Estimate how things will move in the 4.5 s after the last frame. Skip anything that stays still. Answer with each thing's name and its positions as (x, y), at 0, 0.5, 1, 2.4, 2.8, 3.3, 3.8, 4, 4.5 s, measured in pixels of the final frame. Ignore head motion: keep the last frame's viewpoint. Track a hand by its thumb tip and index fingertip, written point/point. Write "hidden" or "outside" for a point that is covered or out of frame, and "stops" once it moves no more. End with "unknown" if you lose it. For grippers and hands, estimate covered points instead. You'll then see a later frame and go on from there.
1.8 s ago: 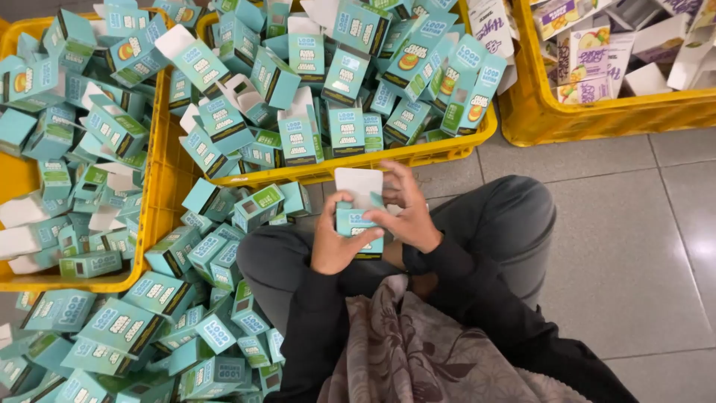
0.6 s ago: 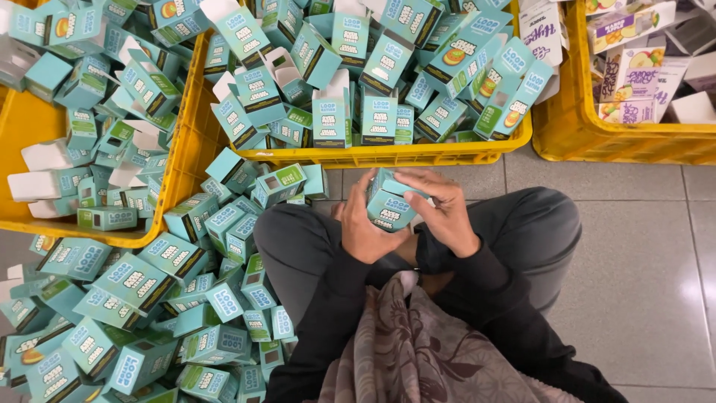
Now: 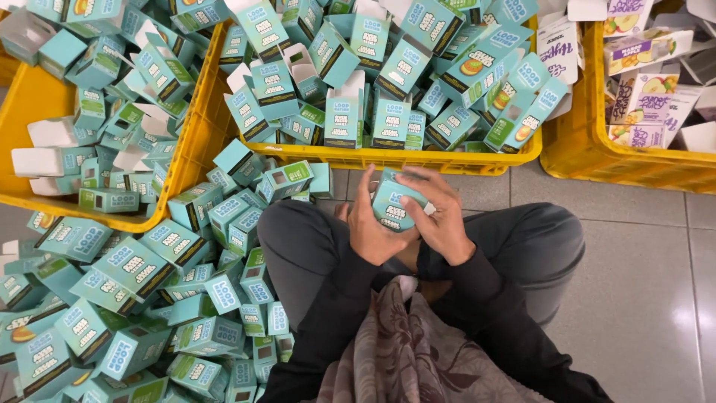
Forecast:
teal carton box: (390, 121) (390, 121) (390, 121) (390, 121) (390, 121) (390, 121) (391, 110) (399, 115) (428, 135)
left hand: (423, 222)/(372, 166) (417, 223)/(371, 177) (414, 220)/(372, 181) (413, 221)/(385, 189) (417, 221)/(383, 188) (416, 225)/(385, 190) (418, 232)/(392, 192) (420, 228)/(390, 189) (401, 211)/(387, 187)
right hand: (404, 194)/(398, 173) (397, 198)/(402, 180) (394, 198)/(397, 188) (394, 200)/(405, 196) (398, 202)/(411, 196) (414, 155)/(430, 137) (374, 129)/(417, 109) (391, 117)/(424, 114) (416, 164)/(444, 125)

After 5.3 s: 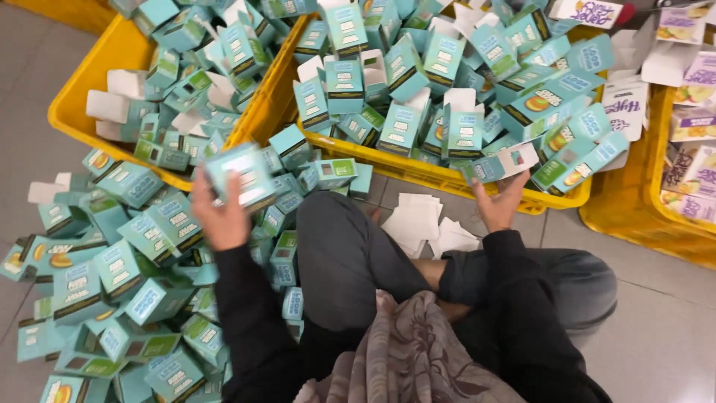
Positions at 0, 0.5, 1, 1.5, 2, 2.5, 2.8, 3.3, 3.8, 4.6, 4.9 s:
teal carton box: (241, 178) (260, 226) stops
teal carton box: (500, 165) (448, 178) (342, 139) stops
white paper insert: hidden hidden hidden (441, 217) (448, 215) (442, 214) (443, 210) (428, 212) (421, 219) (416, 223) (414, 224)
left hand: (235, 172)/(201, 161) (425, 230)/(378, 176) (366, 156)/(328, 138) (366, 159)/(332, 142) (367, 159)/(332, 143) (367, 162)/(335, 145) (367, 161)/(336, 145) (366, 159)/(337, 142) (368, 159)/(334, 142) (368, 156)/(326, 140) (372, 152)/(322, 141)
right hand: (472, 181)/(518, 159) (415, 207)/(474, 172) (435, 243)/(431, 214) (444, 239)/(454, 209) (406, 249)/(411, 214) (437, 234)/(451, 204) (437, 228)/(451, 197) (441, 216)/(446, 197) (431, 215)/(434, 210) (421, 245)/(428, 230) (422, 242)/(425, 226)

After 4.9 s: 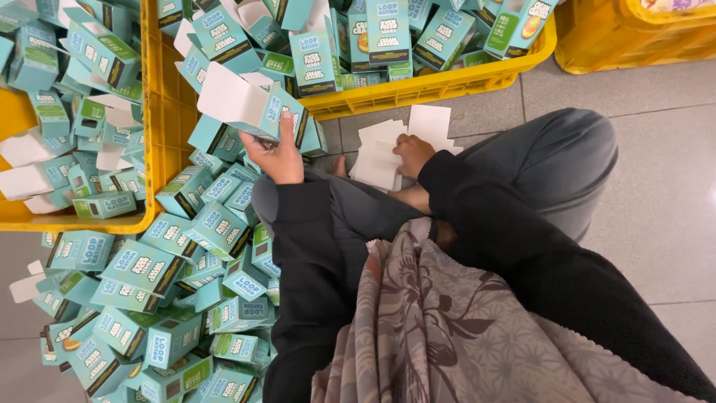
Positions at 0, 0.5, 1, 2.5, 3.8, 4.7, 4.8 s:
teal carton box: (251, 106) (254, 111) (255, 108) (253, 108) (344, 114) stops
white paper insert: (430, 123) (430, 123) (421, 130) (419, 130) (419, 121) (268, 124) hidden
left hand: (293, 103)/(238, 114) (291, 108)/(240, 114) (294, 115)/(247, 111) (294, 115)/(246, 112) (355, 136)/(328, 104) stops
right hand: (399, 170)/(397, 153) (402, 156)/(396, 147) (438, 140)/(428, 112) (430, 128)/(446, 116) (455, 135)/(436, 98) (356, 128)/(340, 103) (354, 132)/(336, 116)

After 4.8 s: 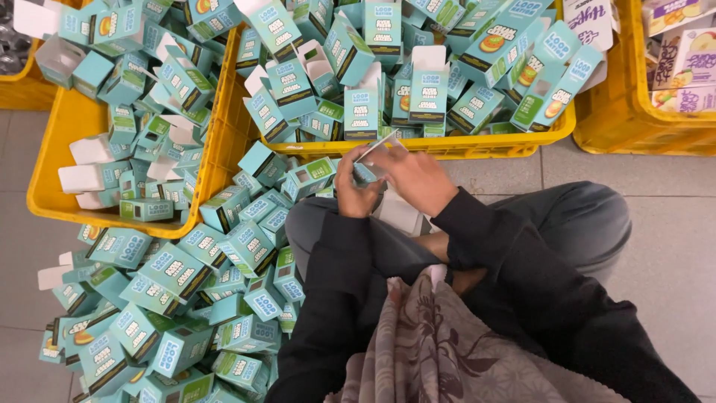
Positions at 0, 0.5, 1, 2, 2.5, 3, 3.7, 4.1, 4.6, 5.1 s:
teal carton box: (376, 160) (376, 161) (378, 154) (431, 220) (430, 221) (431, 212) (430, 206) (428, 200) (429, 202) (421, 200)
left hand: (386, 176)/(368, 149) (379, 169)/(362, 149) (388, 174)/(362, 146) (434, 219)/(417, 196) (432, 220)/(413, 199) (457, 236)/(418, 192) (452, 234)/(412, 173) (444, 230)/(395, 168) (447, 233)/(395, 166) (443, 226)/(389, 162)
right hand: (389, 175)/(374, 159) (374, 197)/(361, 163) (394, 201)/(374, 156) (438, 209)/(447, 208) (436, 208)/(451, 205) (438, 208)/(464, 163) (433, 204)/(459, 194) (442, 187)/(439, 182) (440, 181)/(433, 168) (428, 205)/(421, 170)

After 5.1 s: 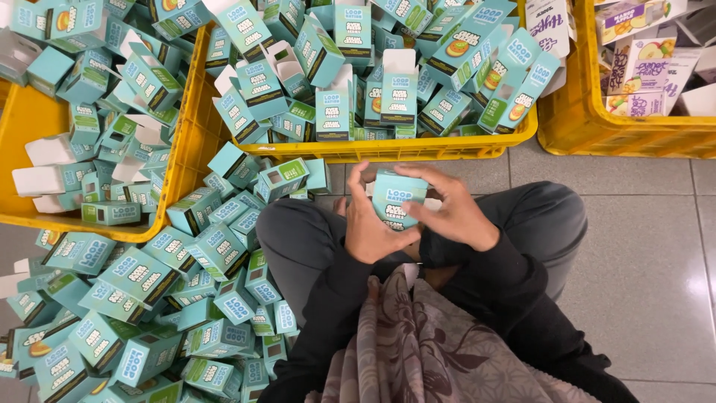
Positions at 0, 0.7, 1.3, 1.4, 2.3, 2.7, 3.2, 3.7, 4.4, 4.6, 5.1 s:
teal carton box: (397, 199) (389, 195) (391, 195) (391, 196) (401, 204) (415, 215) (424, 222) (424, 220) (412, 192) (419, 199) (243, 187)
left hand: (418, 225)/(365, 161) (420, 215)/(359, 159) (423, 217)/(360, 161) (425, 218)/(363, 163) (423, 210)/(387, 174) (435, 217)/(403, 185) (445, 225)/(411, 188) (445, 227)/(410, 183) (440, 225)/(383, 144) (437, 229)/(394, 146) (287, 192)/(206, 172)
right hand: (403, 203)/(397, 169) (416, 198)/(404, 154) (413, 184)/(415, 177) (410, 185)/(412, 163) (416, 190)/(410, 170) (429, 198)/(426, 182) (443, 203)/(443, 192) (440, 204)/(444, 192) (427, 187)/(426, 167) (429, 195)/(419, 174) (451, 201)/(469, 160)

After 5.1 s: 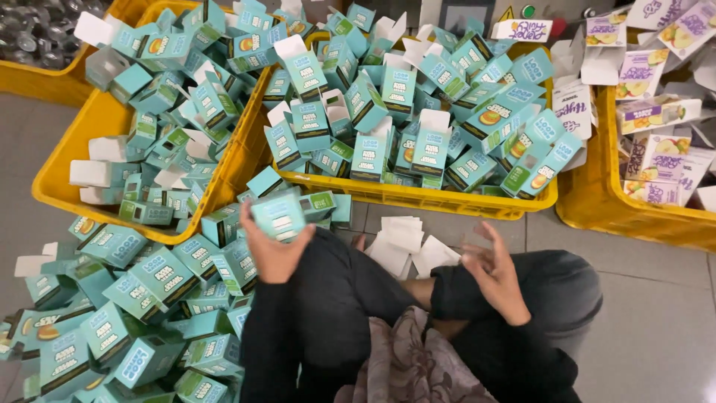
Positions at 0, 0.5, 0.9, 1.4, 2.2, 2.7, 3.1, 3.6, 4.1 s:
teal carton box: (365, 103) (365, 103) (369, 86) (371, 49) (453, 191) (374, 181) (388, 200) (399, 194) (403, 188)
white paper insert: (404, 235) (404, 235) (404, 235) (404, 235) (404, 235) (404, 235) (408, 236) (443, 193) hidden
left hand: (315, 225)/(250, 196) (340, 190)/(308, 162) (398, 101)/(372, 75) (376, 74)/(342, 46) (417, 226)/(415, 181) (380, 213)/(369, 184) (382, 218)/(384, 191) (386, 212)/(392, 184) (384, 209)/(395, 178)
right hand: (464, 257)/(483, 223) (451, 266)/(451, 248) (450, 267)/(446, 253) (452, 260)/(446, 245) (428, 230)/(467, 178) (429, 256)/(431, 239) (411, 258)/(415, 235) (445, 230)/(448, 203) (411, 213)/(400, 193)

